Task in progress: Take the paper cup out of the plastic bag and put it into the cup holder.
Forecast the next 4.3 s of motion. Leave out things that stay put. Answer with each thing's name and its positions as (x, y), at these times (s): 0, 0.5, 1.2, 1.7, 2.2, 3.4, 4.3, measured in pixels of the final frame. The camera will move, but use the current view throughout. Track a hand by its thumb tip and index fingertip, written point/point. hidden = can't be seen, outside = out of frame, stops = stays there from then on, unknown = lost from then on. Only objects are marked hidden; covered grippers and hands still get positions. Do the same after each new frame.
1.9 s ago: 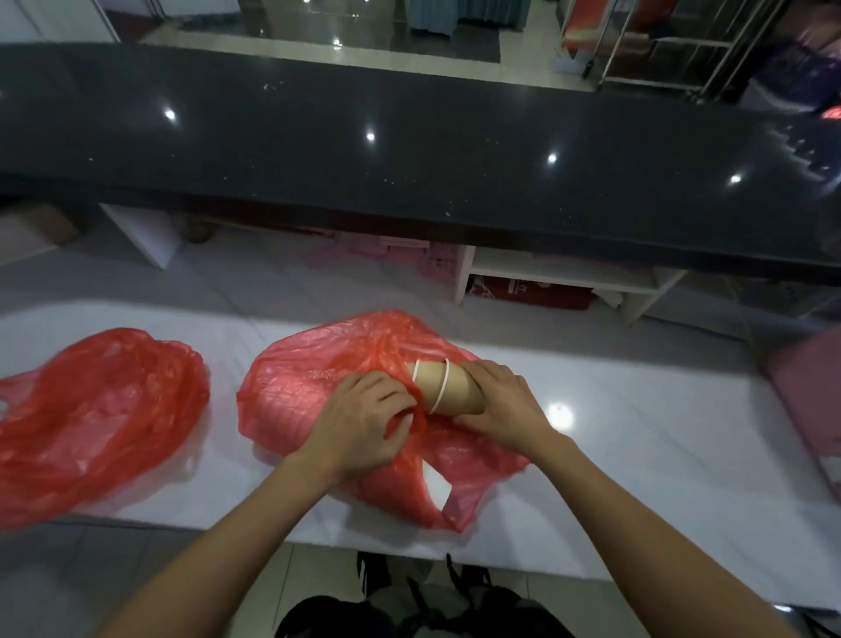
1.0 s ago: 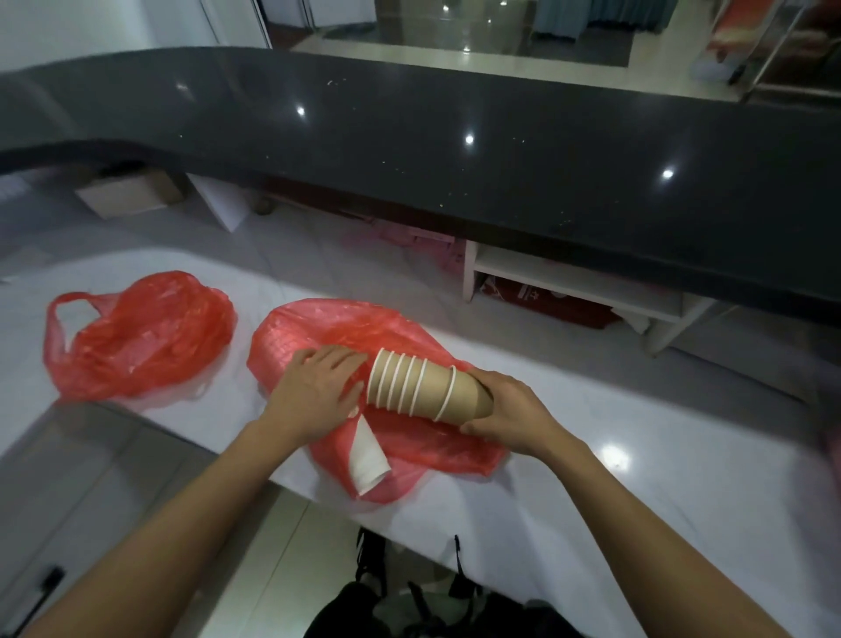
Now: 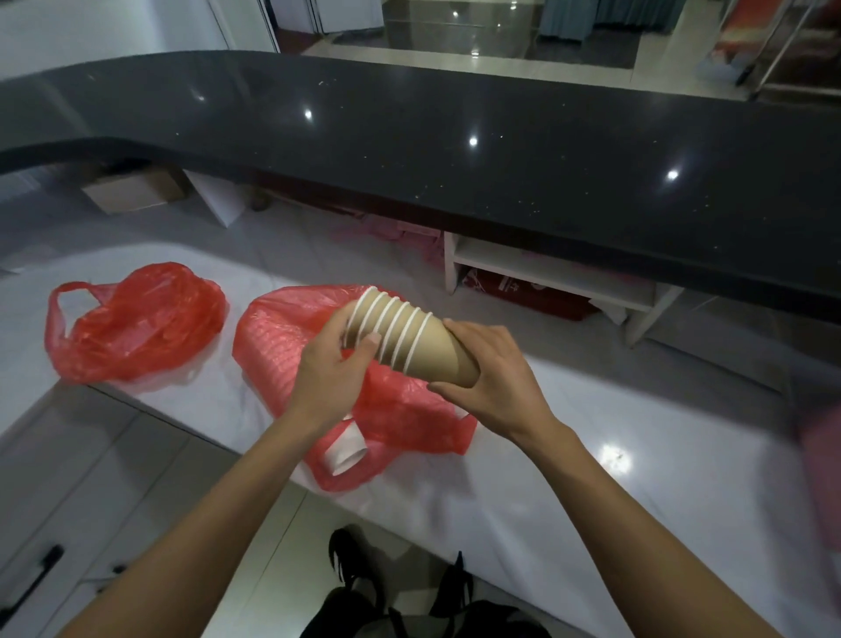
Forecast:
stack of brown paper cups: (409, 339) (217, 403) outside hidden hidden hidden hidden
left hand: (372, 334)/(376, 301) (157, 403)/(158, 379) outside unknown
right hand: (433, 387)/(449, 321) (246, 438)/(253, 367) outside unknown

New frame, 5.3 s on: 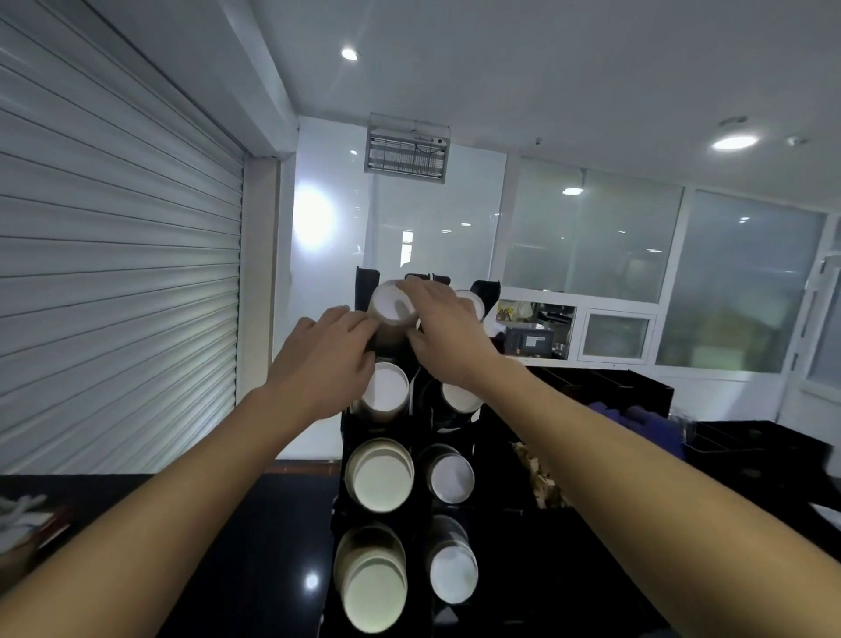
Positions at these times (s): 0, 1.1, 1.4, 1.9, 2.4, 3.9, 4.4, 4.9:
left hand: (370, 347)/(376, 325) outside unknown
right hand: (416, 330)/(401, 283) outside unknown

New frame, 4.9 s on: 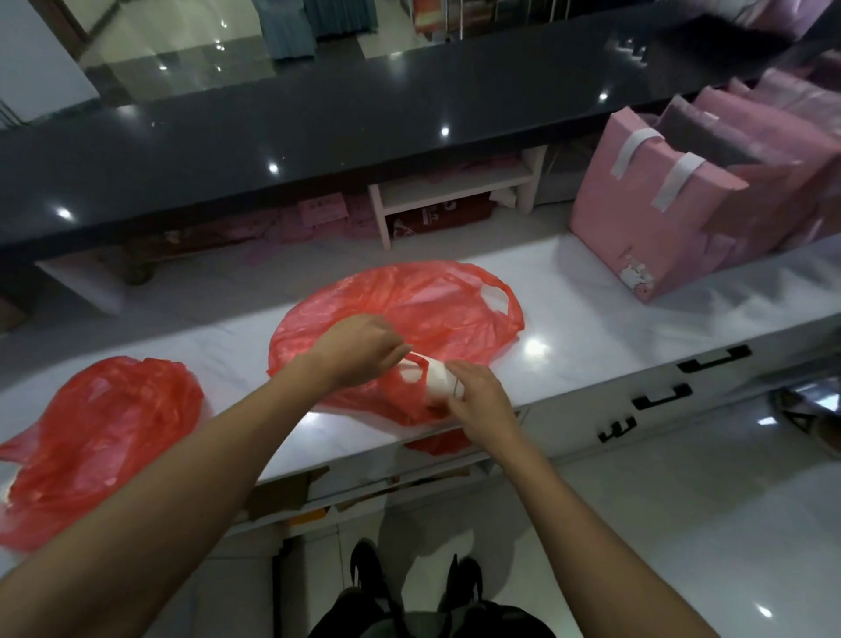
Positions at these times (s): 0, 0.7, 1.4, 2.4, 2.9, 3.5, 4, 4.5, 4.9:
stack of white paper cups: (431, 378) (414, 361) (407, 363) (403, 356) (411, 361) (412, 354) (411, 356) (414, 358) (464, 349)
red plastic bag: (398, 335) (396, 331) (380, 337) (368, 337) (368, 339) (364, 335) (364, 335) (360, 335) (353, 327)
left hand: (410, 344)/(385, 356) (366, 373)/(364, 346) (344, 390)/(353, 333) (333, 384)/(343, 336) (337, 389)/(342, 337) (348, 384)/(346, 331) (343, 384)/(346, 333) (343, 383)/(345, 333) (344, 372)/(344, 325)
right hand: (450, 396)/(442, 365) (433, 364)/(418, 331) (385, 315)/(395, 282) (362, 382)/(359, 329) (372, 391)/(366, 342) (369, 383)/(366, 332) (372, 385)/(368, 339) (378, 388)/(372, 341) (423, 375)/(420, 325)

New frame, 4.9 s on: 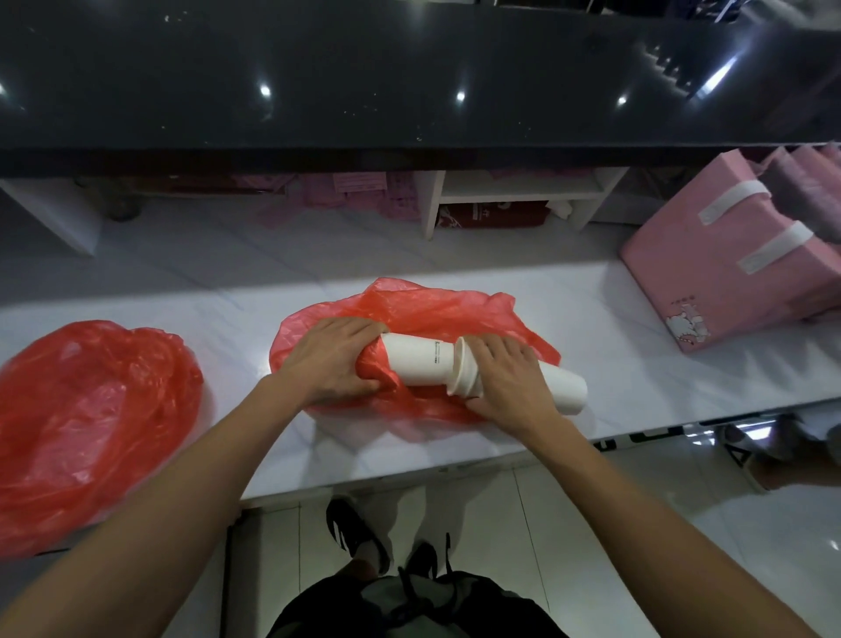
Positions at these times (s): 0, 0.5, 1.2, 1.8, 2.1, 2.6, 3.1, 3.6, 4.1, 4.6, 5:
stack of white paper cups: (516, 380) (527, 387) (538, 395) (510, 373) (278, 457) hidden hidden hidden hidden hidden hidden
stack of white paper cups: (405, 359) (423, 372) stops
red plastic bag: (413, 345) (460, 372) stops
left hand: (385, 387)/(386, 329) (406, 407)/(432, 334) (507, 395)/(507, 361) (434, 350)/(471, 329) (158, 442)/(160, 388) unknown
right hand: (467, 400)/(471, 344) (473, 409)/(485, 336) (546, 426)/(561, 374) (507, 409)/(539, 342) (337, 470)/(334, 391) unknown

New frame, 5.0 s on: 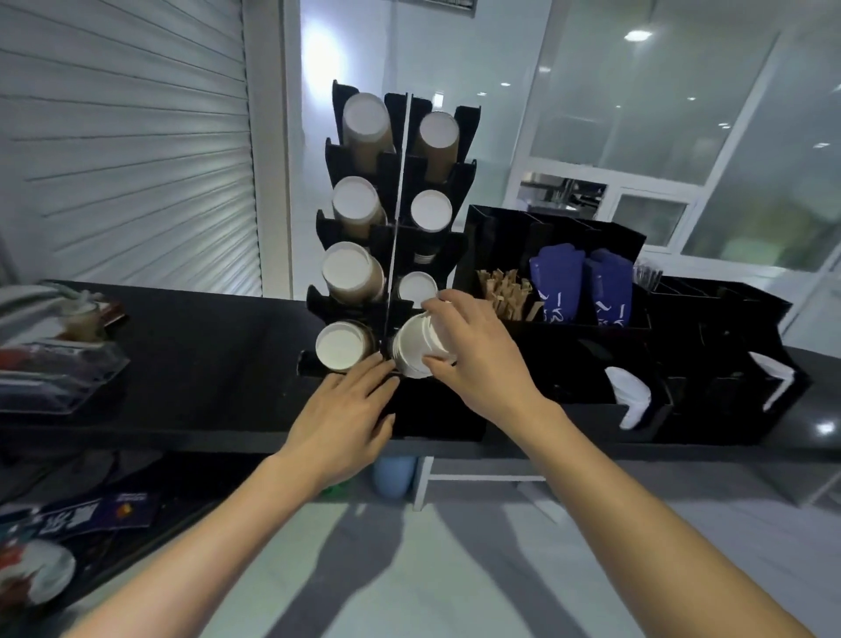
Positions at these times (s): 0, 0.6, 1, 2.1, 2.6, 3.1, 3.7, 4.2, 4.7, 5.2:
left hand: (391, 418)/(390, 384) (387, 414)/(384, 390) (386, 411)/(373, 401) (649, 635)/(643, 591) outside unknown
right hand: (428, 361)/(428, 306) (420, 368)/(414, 313) (421, 377)/(414, 325) outside/(743, 627) unknown

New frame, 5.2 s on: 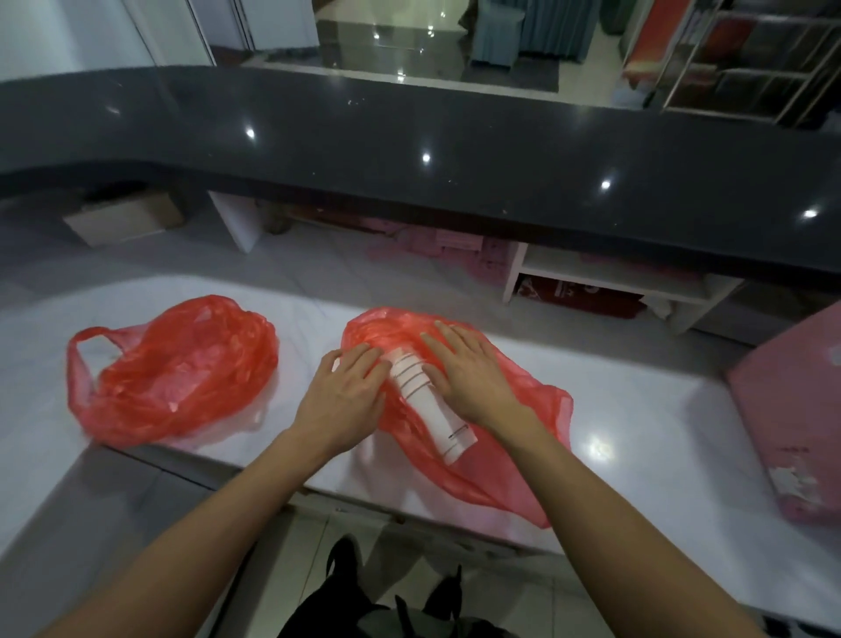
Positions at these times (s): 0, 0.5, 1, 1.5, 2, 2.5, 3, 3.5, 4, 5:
stack of white paper cups: (428, 404) (416, 387) (406, 393) (406, 386) (399, 325) (311, 334) outside hidden hidden hidden
red plastic bag: (460, 410) (437, 390) (415, 392) (415, 392) (415, 392) (415, 392) (415, 392) hidden hidden hidden
left hand: (378, 393)/(381, 371) (376, 371)/(373, 336) (375, 391)/(378, 344) (367, 374)/(378, 336) (356, 306)/(348, 272) (253, 328)/(254, 294) outside unknown
right hand: (426, 364)/(426, 335) (400, 348)/(405, 335) (414, 371)/(420, 354) (412, 429)/(429, 381) (406, 369)/(428, 318) (340, 375)/(353, 319) outside unknown

